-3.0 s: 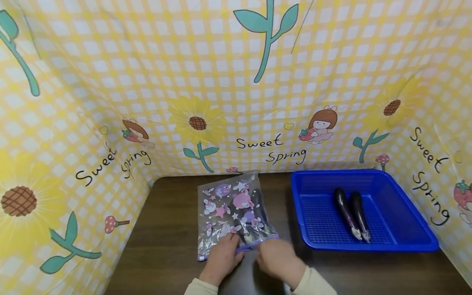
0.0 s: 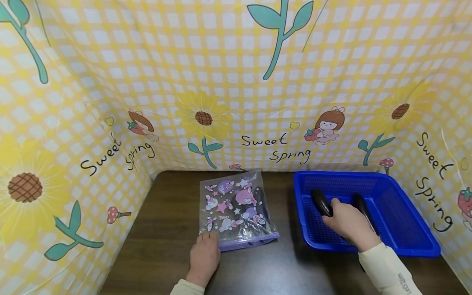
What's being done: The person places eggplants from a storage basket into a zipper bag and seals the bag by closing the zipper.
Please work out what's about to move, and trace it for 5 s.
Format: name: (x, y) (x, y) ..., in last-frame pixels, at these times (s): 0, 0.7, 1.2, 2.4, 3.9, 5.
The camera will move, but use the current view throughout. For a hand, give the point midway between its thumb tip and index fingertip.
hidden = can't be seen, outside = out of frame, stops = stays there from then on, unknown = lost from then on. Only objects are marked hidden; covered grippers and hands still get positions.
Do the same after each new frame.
dark purple eggplant: (328, 212) (316, 226) (290, 241) (247, 266) (249, 251) (241, 232)
left hand: (207, 243) (207, 243) (216, 241) (223, 241) stops
right hand: (318, 212) (306, 229) (281, 246) (241, 265) (246, 264) (234, 254)

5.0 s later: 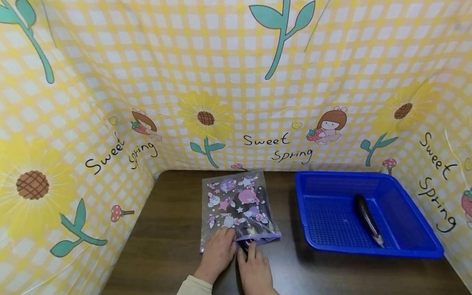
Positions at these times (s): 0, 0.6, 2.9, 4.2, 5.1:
dark purple eggplant: (243, 231) (244, 222) (243, 216) stops
dark purple eggplant: (368, 219) (368, 219) hidden (314, 204) (260, 247)
left hand: (226, 239) (227, 238) (210, 242) (215, 241) (217, 240)

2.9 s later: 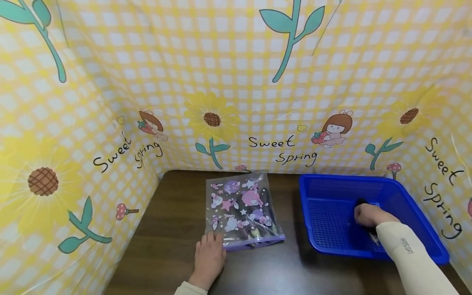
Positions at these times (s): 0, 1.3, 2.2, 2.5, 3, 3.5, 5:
dark purple eggplant: hidden (319, 206) (265, 249) (253, 265) (245, 257) (238, 234) (235, 225)

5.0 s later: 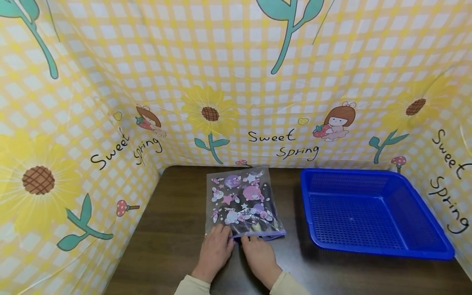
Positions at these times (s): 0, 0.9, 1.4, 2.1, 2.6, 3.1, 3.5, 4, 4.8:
left hand: (223, 237) (222, 239) (211, 244) (198, 241) (199, 244) (199, 243) (201, 243) (203, 243) (210, 240)
right hand: (238, 242) (240, 249) (243, 246) (240, 249) (220, 259) (202, 248) (202, 244) (214, 242) (227, 239)

